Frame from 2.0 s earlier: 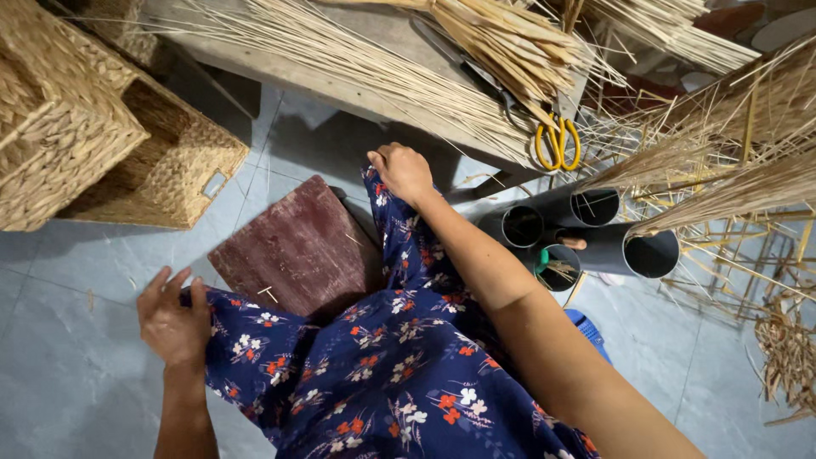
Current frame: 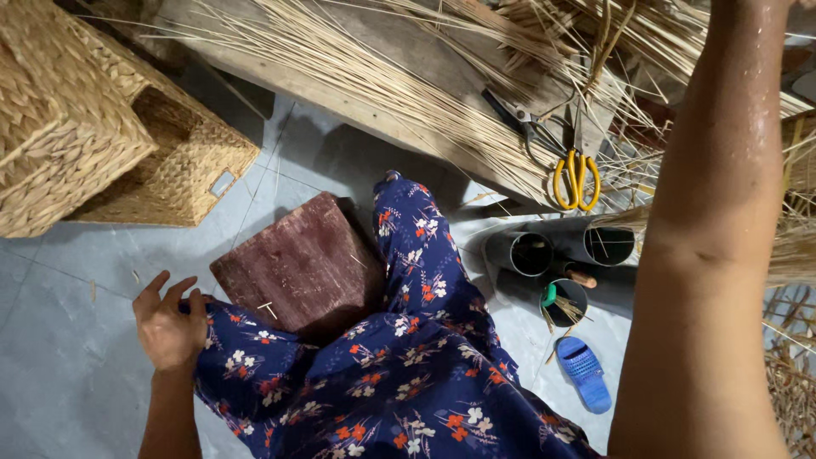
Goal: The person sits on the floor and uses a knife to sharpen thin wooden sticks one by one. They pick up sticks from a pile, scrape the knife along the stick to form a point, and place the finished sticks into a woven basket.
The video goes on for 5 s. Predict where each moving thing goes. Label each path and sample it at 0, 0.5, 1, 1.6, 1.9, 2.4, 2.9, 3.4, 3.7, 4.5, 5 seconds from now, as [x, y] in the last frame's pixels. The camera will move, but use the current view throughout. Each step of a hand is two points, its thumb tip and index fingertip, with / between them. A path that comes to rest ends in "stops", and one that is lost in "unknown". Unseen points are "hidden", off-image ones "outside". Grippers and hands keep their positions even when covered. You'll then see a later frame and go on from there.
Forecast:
yellow-handled scissors: [576, 166] [576, 166] [576, 166] [576, 166] [576, 166] [576, 166] [576, 166] [564, 160] [565, 159] [555, 117] [571, 99]
black-handled snips: [538, 130] [538, 130] [538, 130] [538, 130] [538, 130] [538, 130] [533, 128] [540, 122] [541, 121] [536, 108] [553, 92]
dark red wooden stool: [301, 268] [301, 268] [301, 268] [301, 268] [301, 268] [301, 268] [290, 266] [299, 251] [301, 245] [306, 247] [309, 248]
left hand: [193, 293]/[193, 284] [196, 288]/[196, 279] [199, 284]/[198, 277] [200, 296]/[195, 285] [270, 294]/[255, 271] [302, 291]/[262, 261] [268, 273]/[212, 277] [265, 248]/[242, 235] [276, 240]/[250, 230] [287, 240]/[249, 226] [291, 241]/[249, 224]

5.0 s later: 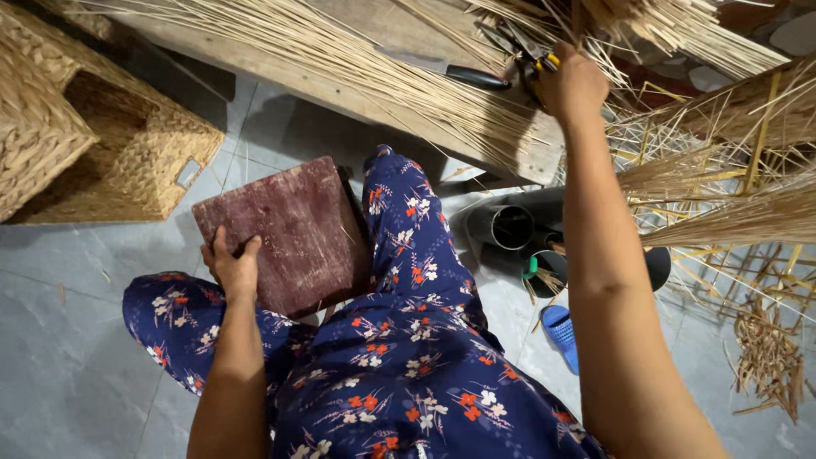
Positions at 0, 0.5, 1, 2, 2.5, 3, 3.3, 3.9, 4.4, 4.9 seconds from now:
black-handled knife: [446, 70] [449, 68] [479, 39] hidden hidden hidden [571, 59] [391, 160] [369, 177] [427, 149]
yellow-handled scissors: [542, 64] hidden hidden [561, 80] stops
black-handled snips: [523, 57] hidden hidden [534, 77] stops
dark red wooden stool: [284, 237] [286, 236] [286, 236] [283, 236] [285, 236] [287, 239] [284, 241] [288, 242] [302, 228] [306, 221]
bundle of flat dried stalks: [615, 10] [615, 10] [615, 10] hidden hidden [534, 37] stops
left hand: [262, 230]/[215, 216] [264, 231]/[215, 216] [266, 230]/[214, 214] [269, 231]/[212, 213] [271, 230]/[213, 211] [270, 227]/[209, 209] [267, 227]/[206, 212] [256, 241]/[201, 243] [260, 230]/[237, 214] [287, 214]/[224, 203]
right hand: [542, 69]/[556, 44] [467, 80]/[466, 56] [470, 64]/[498, 18] unknown

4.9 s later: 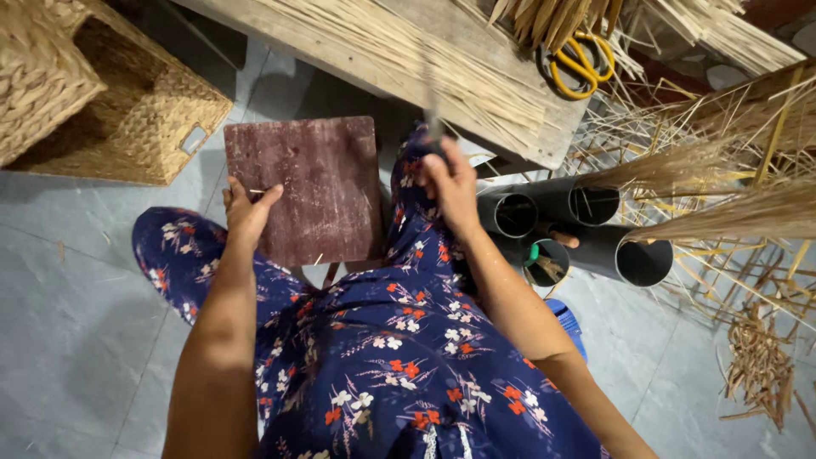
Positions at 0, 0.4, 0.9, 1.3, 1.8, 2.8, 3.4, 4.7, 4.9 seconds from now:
black-handled knife: [433, 121] [476, 142] [505, 125] [559, 167] [480, 208] [488, 220] [407, 275] [434, 281] [404, 289]
thin wooden stick: hidden hidden hidden hidden [386, 175] [328, 206] [357, 254] [372, 285] [383, 287]
left hand: [288, 180]/[224, 166] [283, 184]/[244, 165] [278, 190]/[259, 173] [310, 203]/[303, 183] [358, 220]/[368, 196] [318, 232]/[329, 228] [350, 269]/[358, 259] [362, 297]/[368, 286] [373, 299]/[378, 289]
right hand: [428, 160]/[425, 148] [465, 162]/[480, 150] [493, 145]/[506, 137] [543, 197]/[544, 194] [476, 236]/[475, 231] [481, 233]/[479, 212] [410, 293]/[405, 244] [444, 302]/[442, 253] [410, 304]/[400, 271]

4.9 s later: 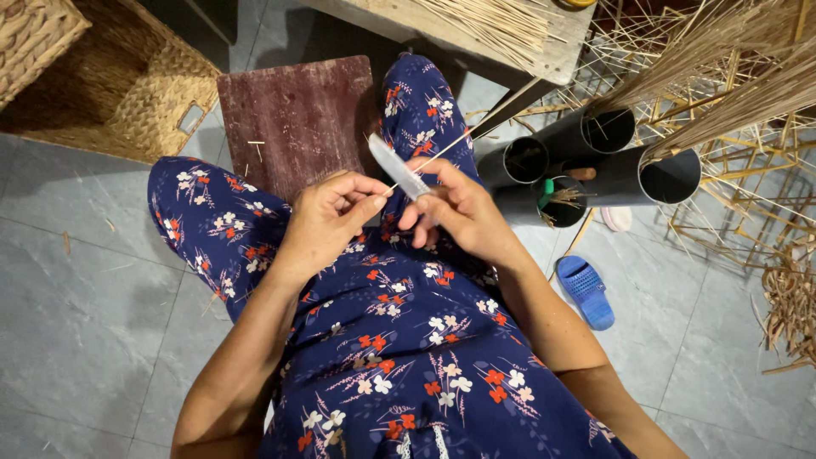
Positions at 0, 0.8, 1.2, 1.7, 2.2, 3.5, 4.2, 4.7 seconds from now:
black-handled knife: [413, 185] [554, 143] [407, 195] [465, 153] [553, 145] [449, 157] [439, 171] [447, 154]
thin wooden stick: [390, 189] [357, 192] [384, 194] [380, 199] [365, 203] [381, 198] [374, 195] [374, 200]
left hand: [380, 202]/[385, 193] [347, 207]/[352, 198] [376, 204]/[380, 196] [370, 209]/[374, 201] [353, 211]/[357, 203] [373, 208]/[375, 199] [364, 206]/[366, 196] [365, 210]/[368, 200]
right hand: [421, 200]/[408, 168] [565, 128]/[552, 104] [418, 205]/[404, 170] [474, 162]/[465, 134] [555, 129]/[553, 104] [460, 165]/[451, 141] [452, 185]/[444, 145] [453, 169]/[444, 145]

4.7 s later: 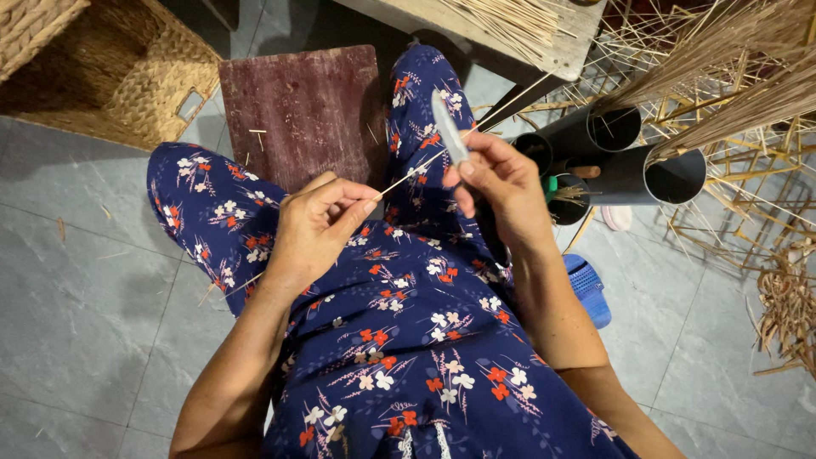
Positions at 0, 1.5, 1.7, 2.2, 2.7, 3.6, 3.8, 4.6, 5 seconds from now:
black-handled knife: [456, 149] [450, 155] [462, 151] [580, 132] [438, 156] [411, 169] [471, 143] [408, 195] [393, 151]
thin wooden stick: [381, 194] [378, 195] [375, 197] [343, 195] [373, 196] [357, 204] [354, 209] [177, 113] [349, 148]
left hand: [372, 203]/[375, 193] [368, 206]/[370, 194] [363, 207]/[364, 197] [333, 206]/[337, 198] [364, 205]/[365, 196] [348, 215]/[351, 208] [341, 220]/[344, 213] [194, 117]/[189, 115] [335, 169]/[338, 154]
right hand: [463, 164]/[454, 140] [453, 171]/[445, 145] [466, 162]/[459, 136] [579, 111]/[571, 91] [443, 170]/[434, 139] [422, 182]/[409, 154] [479, 152]/[472, 130] [417, 211]/[396, 152] [395, 167]/[384, 127]

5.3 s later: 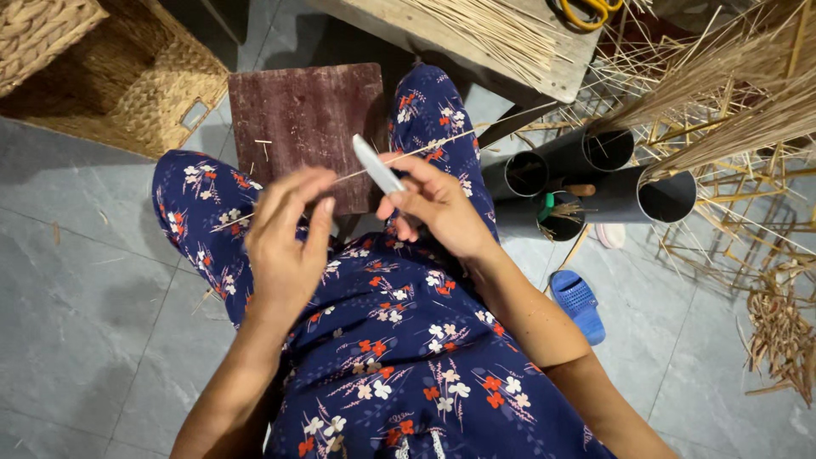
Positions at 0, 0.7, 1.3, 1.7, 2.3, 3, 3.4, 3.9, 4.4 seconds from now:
black-handled knife: [388, 181] [449, 149] [382, 210] [439, 163] [502, 180] [505, 169] [548, 155] [429, 170] [441, 165]
thin wooden stick: [376, 166] [335, 221] [363, 203] [345, 212] [330, 198] [338, 219] [238, 162] [268, 114] [282, 112]
left hand: [332, 205]/[330, 185] [322, 234]/[328, 228] [354, 215]/[359, 204] [336, 219]/[342, 215] [319, 209]/[326, 205] [328, 227]/[333, 224] [228, 183]/[230, 172] [247, 120]/[249, 122] [341, 231]/[347, 219]
right hand: [393, 195]/[379, 161] [454, 163]/[451, 129] [389, 220]/[374, 183] [445, 170]/[435, 144] [500, 159]/[500, 122] [505, 152]/[503, 133] [550, 131]/[547, 117] [419, 173]/[412, 159] [434, 167]/[426, 154]

